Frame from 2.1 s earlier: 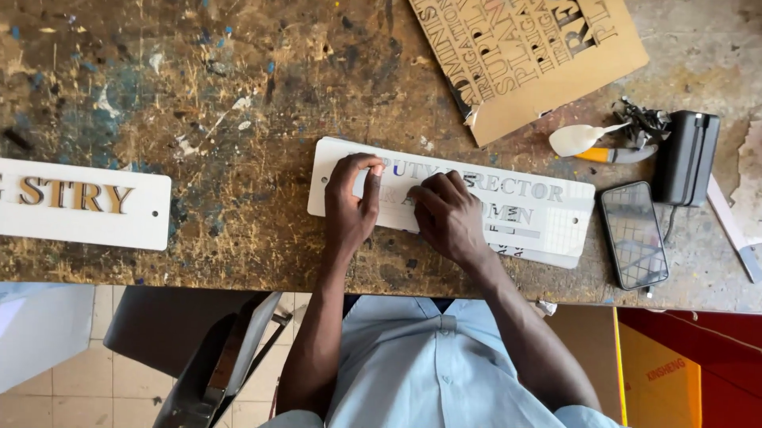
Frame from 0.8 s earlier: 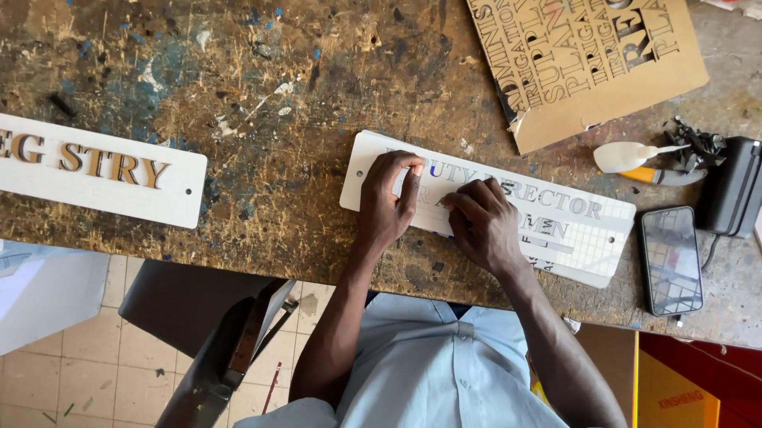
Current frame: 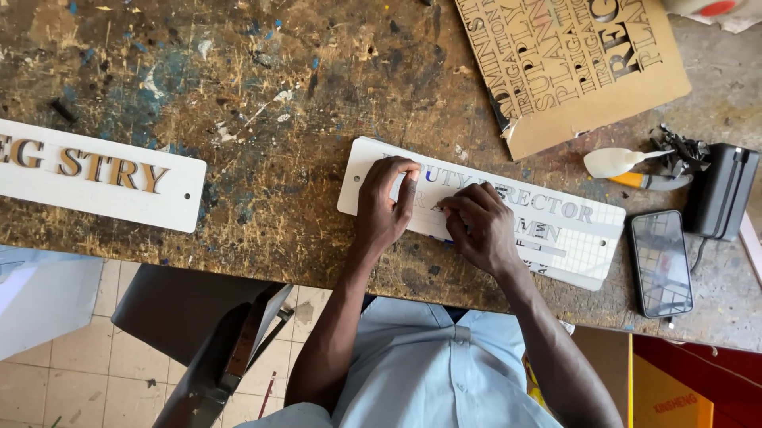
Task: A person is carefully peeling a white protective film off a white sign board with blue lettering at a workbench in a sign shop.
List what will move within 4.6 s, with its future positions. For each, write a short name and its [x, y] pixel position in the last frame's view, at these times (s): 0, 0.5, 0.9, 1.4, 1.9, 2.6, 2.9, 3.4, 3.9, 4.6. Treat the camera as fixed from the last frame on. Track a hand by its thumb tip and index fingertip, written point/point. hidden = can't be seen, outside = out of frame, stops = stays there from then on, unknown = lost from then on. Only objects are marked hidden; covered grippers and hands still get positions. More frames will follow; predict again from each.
small thin blade: [436, 208] [438, 209] [558, 215] [501, 215] [450, 215] [437, 213] [442, 241] [441, 239] [454, 203] [458, 207]
left hand: [414, 176]/[421, 170] [414, 176]/[422, 168] [418, 174]/[425, 171] [451, 214]/[451, 183] [425, 194]/[438, 183] [422, 184]/[431, 176] [421, 184]/[431, 176] [421, 184]/[430, 178] stops
right hand: [450, 211]/[443, 210] [447, 206]/[445, 210] [575, 202]/[569, 208] [691, 182]/[745, 151] [460, 211]/[453, 203] [447, 212]/[436, 215] [449, 237]/[443, 238] [448, 238]/[447, 236] [466, 203]/[457, 203] [477, 209]/[463, 215]

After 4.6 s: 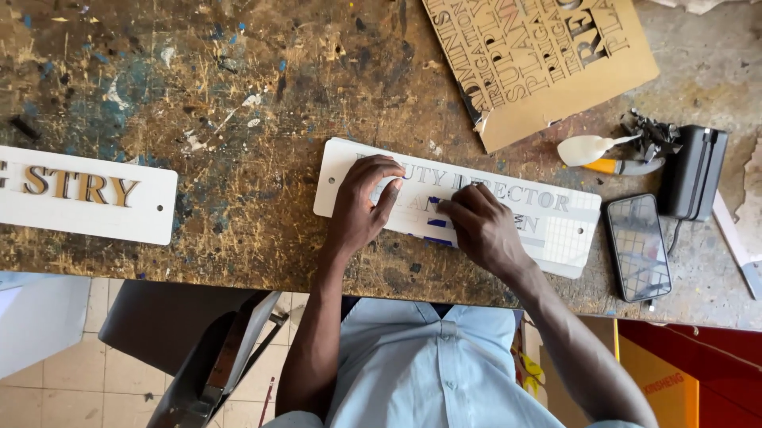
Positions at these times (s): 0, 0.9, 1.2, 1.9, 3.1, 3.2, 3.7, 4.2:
small thin blade: [433, 202] [433, 199] [429, 192] [432, 205] [448, 214] [441, 213] [431, 209] [448, 206]
right hand: [452, 203]/[439, 210] [448, 199]/[435, 205] [443, 194]/[432, 196] [447, 206]/[436, 209] [451, 210]/[450, 210] [447, 210]/[446, 211] [435, 203]/[436, 206] [453, 207]/[450, 205]

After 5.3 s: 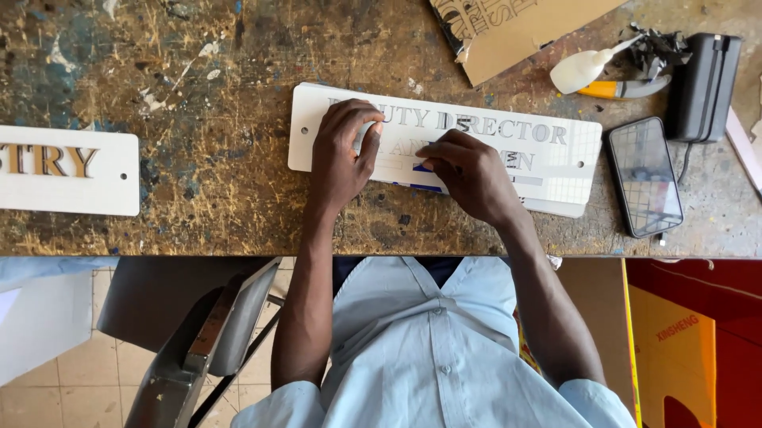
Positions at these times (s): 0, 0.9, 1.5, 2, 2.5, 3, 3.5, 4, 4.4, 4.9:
small thin blade: [421, 162] [415, 167] [413, 168] [547, 144] [662, 40] [530, 142] [486, 177] [489, 173] stops
narrow grey strip of protective film: [525, 180] [525, 180] [525, 180] [525, 180] [525, 180] [525, 180] hidden hidden hidden [495, 177]
right hand: [428, 156]/[419, 155] [428, 152]/[417, 165] [422, 158]/[418, 168] [593, 122]/[590, 125] [685, 57]/[661, 45] [539, 147]/[531, 143] [503, 174]/[488, 178] [507, 172]/[488, 174] [508, 176]/[494, 178] [504, 182]/[495, 180]

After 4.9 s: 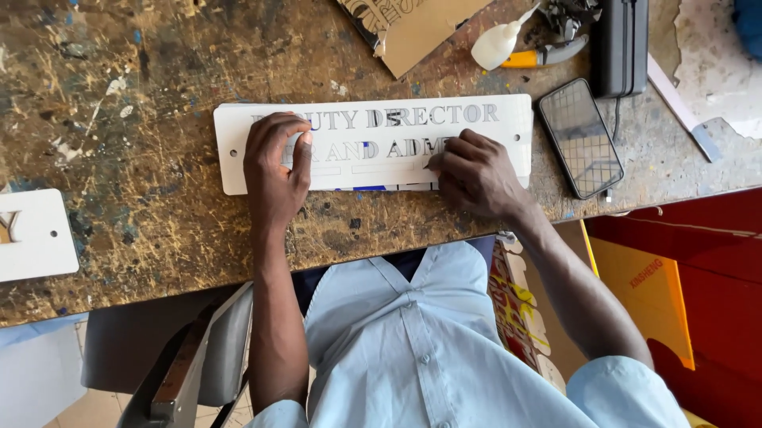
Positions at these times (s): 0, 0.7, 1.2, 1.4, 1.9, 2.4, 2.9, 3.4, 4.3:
small thin blade: [429, 166] [425, 165] [516, 119] [578, 83] [474, 113] [391, 136] [391, 150] [395, 152] [390, 157]
narrow grey strip of protective film: [431, 170] [427, 167] [514, 117] [575, 86] hidden hidden hidden hidden hidden
right hand: [441, 173]/[433, 173] [430, 161]/[429, 167] [565, 108]/[567, 104] [640, 69]/[643, 62] [572, 65]/[567, 56] [398, 134]/[393, 141] [405, 146]/[395, 152] [404, 148]/[397, 155] [406, 155]/[397, 160]

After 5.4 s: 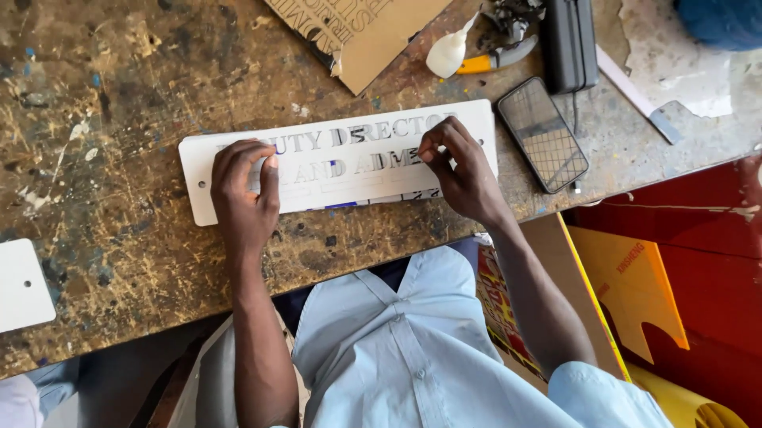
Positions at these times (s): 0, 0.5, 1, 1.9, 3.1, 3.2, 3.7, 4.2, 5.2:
small thin blade: [418, 157] [495, 71] [513, 30] [324, 159] [323, 160] [324, 161] [329, 163] [333, 167] [436, 126]
right hand: [422, 147]/[420, 149] [501, 64]/[499, 67] [523, 21]/[527, 24] [335, 155]/[330, 164] [340, 159]/[328, 164] [341, 160]/[329, 166] [346, 162]/[336, 168] [346, 167]/[337, 171] [455, 101]/[453, 100]

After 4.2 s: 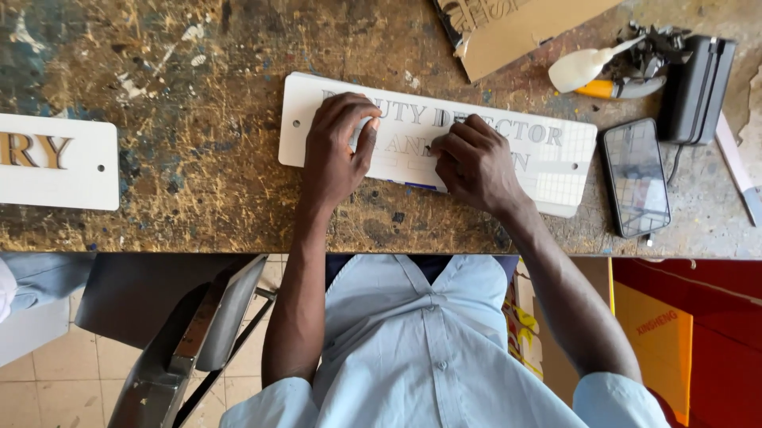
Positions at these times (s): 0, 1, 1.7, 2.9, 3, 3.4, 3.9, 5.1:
small thin blade: [431, 147] [553, 139] [516, 137] [472, 154] [472, 153] [476, 156] [476, 151] [617, 114]
left hand: [372, 121]/[381, 112] [375, 119]/[383, 114] [377, 118]/[386, 112] [375, 119]/[385, 111] [374, 119]/[384, 112] [464, 211]/[472, 127] [471, 209]/[475, 127] [476, 164]/[472, 121]
right hand: [445, 151]/[434, 153] [585, 121]/[578, 119] [527, 139]/[516, 129] [484, 154]/[478, 161] [486, 153]/[481, 161] [488, 156]/[480, 159] [491, 155]/[476, 155] [636, 105]/[642, 100]

